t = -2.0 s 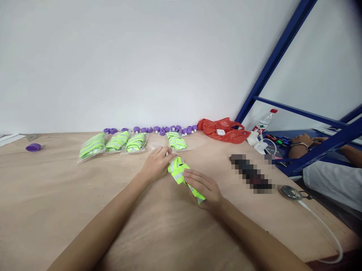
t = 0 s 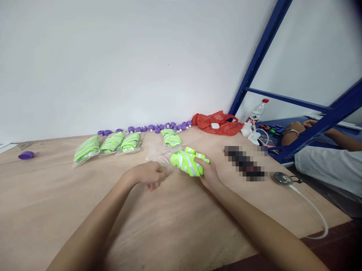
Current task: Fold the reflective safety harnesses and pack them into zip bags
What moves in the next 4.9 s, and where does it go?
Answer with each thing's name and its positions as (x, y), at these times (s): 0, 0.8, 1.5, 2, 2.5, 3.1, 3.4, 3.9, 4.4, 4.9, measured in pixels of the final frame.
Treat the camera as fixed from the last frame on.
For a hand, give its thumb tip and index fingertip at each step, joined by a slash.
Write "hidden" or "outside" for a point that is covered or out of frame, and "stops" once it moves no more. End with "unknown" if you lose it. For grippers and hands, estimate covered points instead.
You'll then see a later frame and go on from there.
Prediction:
neon yellow reflective harness: (188, 163) (190, 162) (184, 164) (185, 165) (184, 166) (183, 166) (183, 167) (184, 168) (182, 165) (177, 161)
clear zip bag: (160, 159) (158, 147) (159, 152) (161, 153) (160, 156) (163, 160) (164, 160) (165, 160) (160, 156) (156, 147)
left hand: (172, 174)/(164, 182) (174, 156)/(176, 158) (177, 156)/(176, 152) (181, 161)/(180, 156) (183, 163)/(181, 155) (183, 164)/(182, 156) (182, 165)/(182, 157) (183, 166)/(183, 158) (182, 164)/(179, 156) (173, 157)/(174, 155)
right hand: (194, 157)/(196, 153) (195, 156)/(196, 151) (190, 160)/(191, 155) (190, 161)/(191, 155) (189, 160)/(191, 154) (188, 161)/(190, 153) (188, 163)/(187, 155) (188, 165)/(186, 159) (188, 161)/(190, 153) (180, 169)/(183, 158)

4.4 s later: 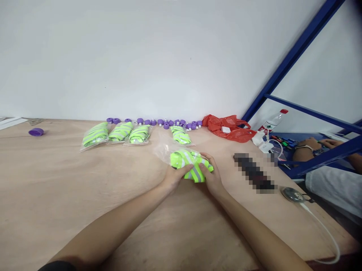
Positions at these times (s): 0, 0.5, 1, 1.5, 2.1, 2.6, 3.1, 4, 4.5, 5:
neon yellow reflective harness: (192, 165) (186, 161) (188, 158) (185, 157) (185, 157) (186, 158) (188, 157) (183, 159) stops
clear zip bag: (170, 153) (167, 143) (175, 142) (174, 143) (175, 144) (177, 145) (177, 146) (171, 143) (171, 145) (173, 149)
left hand: (193, 164)/(189, 156) (184, 156)/(184, 154) (192, 162)/(186, 156) (187, 158)/(185, 155) (187, 157)/(187, 156) (191, 160)/(191, 160) (194, 165)/(191, 160) (183, 149)/(179, 149) (189, 156)/(183, 151) (181, 149)/(178, 146)
right hand: (199, 162)/(201, 155) (189, 169)/(192, 158) (193, 164)/(195, 158) (192, 166)/(191, 159) (191, 166)/(193, 157) (192, 167)/(194, 159) (194, 165)/(195, 159) (193, 166)/(191, 160) (193, 165)/(191, 160) (195, 164)/(194, 158)

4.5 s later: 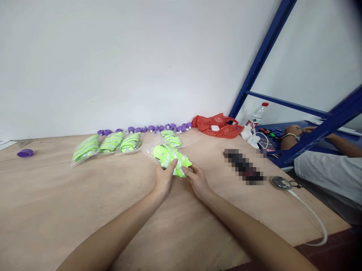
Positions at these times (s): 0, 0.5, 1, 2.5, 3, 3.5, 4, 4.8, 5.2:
clear zip bag: (159, 150) (161, 153) (165, 153) (165, 157) (167, 159) (164, 157) (166, 159) (168, 160) (168, 161)
left hand: (176, 158)/(172, 154) (168, 152)/(167, 149) (168, 147)/(167, 145) (178, 161)/(172, 155) (181, 165)/(177, 160) (176, 161)/(173, 157) (174, 159)/(173, 156) (179, 162)/(176, 159) (182, 164)/(178, 161)
right hand: (182, 167)/(181, 162) (183, 165)/(183, 160) (187, 163)/(187, 156) (184, 165)/(184, 168) (182, 168)/(181, 169) (184, 168)/(179, 166) (183, 167)/(181, 168) (179, 170)/(181, 166) (179, 169)/(181, 164)

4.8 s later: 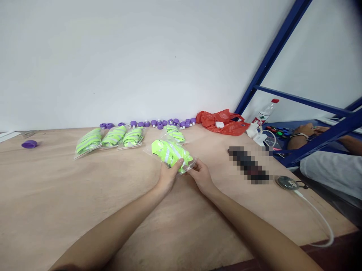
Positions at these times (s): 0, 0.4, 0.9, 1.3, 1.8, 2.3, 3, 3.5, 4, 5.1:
neon yellow reflective harness: (171, 155) (171, 156) (171, 155) (170, 154) (168, 149) (174, 153) (178, 156) (173, 151) (180, 155) (181, 155)
clear zip bag: (171, 155) (171, 157) (171, 155) (171, 156) (169, 152) (176, 156) (180, 159) (175, 154) (180, 159) (181, 159)
left hand: (182, 158)/(179, 155) (185, 160)/(182, 157) (181, 157)/(178, 155) (182, 159)/(178, 155) (182, 158)/(178, 153) (186, 163)/(182, 154) (192, 172)/(190, 162) (186, 163)/(183, 155) (189, 168)/(187, 163) (188, 173)/(189, 168)
right hand: (182, 166)/(184, 161) (183, 165)/(184, 160) (184, 163)/(185, 161) (183, 166)/(183, 163) (182, 168)/(183, 160) (186, 167)/(194, 157) (186, 170)/(193, 168) (186, 172)/(186, 150) (187, 170)/(182, 165) (184, 168)/(184, 176)

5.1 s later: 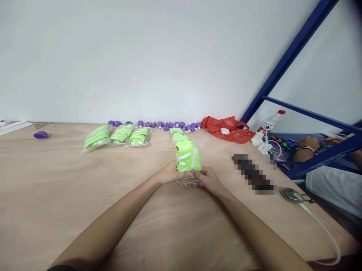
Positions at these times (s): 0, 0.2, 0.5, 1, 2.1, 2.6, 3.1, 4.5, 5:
neon yellow reflective harness: (188, 157) (188, 158) (186, 159) (187, 160) (188, 159) (186, 156) (185, 156) (169, 148) (162, 155)
clear zip bag: (188, 162) (188, 162) (186, 163) (187, 164) (188, 162) (186, 158) (185, 158) (168, 146) (162, 153)
left hand: (194, 176)/(195, 171) (195, 177)/(193, 174) (194, 176)/(192, 176) (193, 177)/(187, 177) (191, 175)/(189, 176) (188, 178)/(188, 176) (182, 177)/(182, 175) (158, 120)/(162, 125) (170, 131)/(168, 139)
right hand: (191, 171)/(189, 179) (192, 170)/(192, 176) (191, 171)/(190, 177) (188, 174)/(186, 173) (192, 170)/(189, 168) (191, 171)/(190, 166) (195, 167)/(195, 155) (184, 125)/(184, 128) (176, 134)/(175, 137)

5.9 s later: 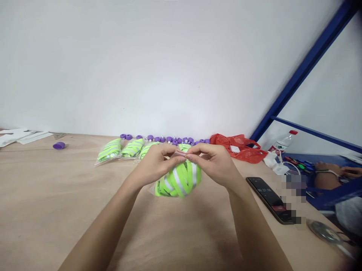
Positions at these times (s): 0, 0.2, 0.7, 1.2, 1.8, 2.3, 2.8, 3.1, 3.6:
neon yellow reflective harness: (178, 177) (173, 176) (172, 177) (164, 172) (171, 173) (170, 174) (181, 178) (177, 178) (180, 178)
clear zip bag: (178, 175) (173, 174) (172, 175) (165, 169) (172, 170) (171, 172) (180, 176) (177, 176) (180, 176)
left hand: (185, 157)/(187, 162) (181, 156)/(184, 162) (178, 154)/(180, 160) (171, 148)/(171, 154) (175, 150)/(176, 156) (176, 151)/(177, 156) (182, 154)/(181, 158) (181, 154)/(181, 158) (185, 157)/(184, 160)
right hand: (189, 154)/(186, 158) (189, 155)/(184, 159) (187, 152)/(187, 157) (188, 157)/(194, 160) (191, 155)/(188, 155) (188, 154)/(187, 159) (189, 155)/(189, 155) (188, 154)/(187, 153) (187, 157)/(185, 160)

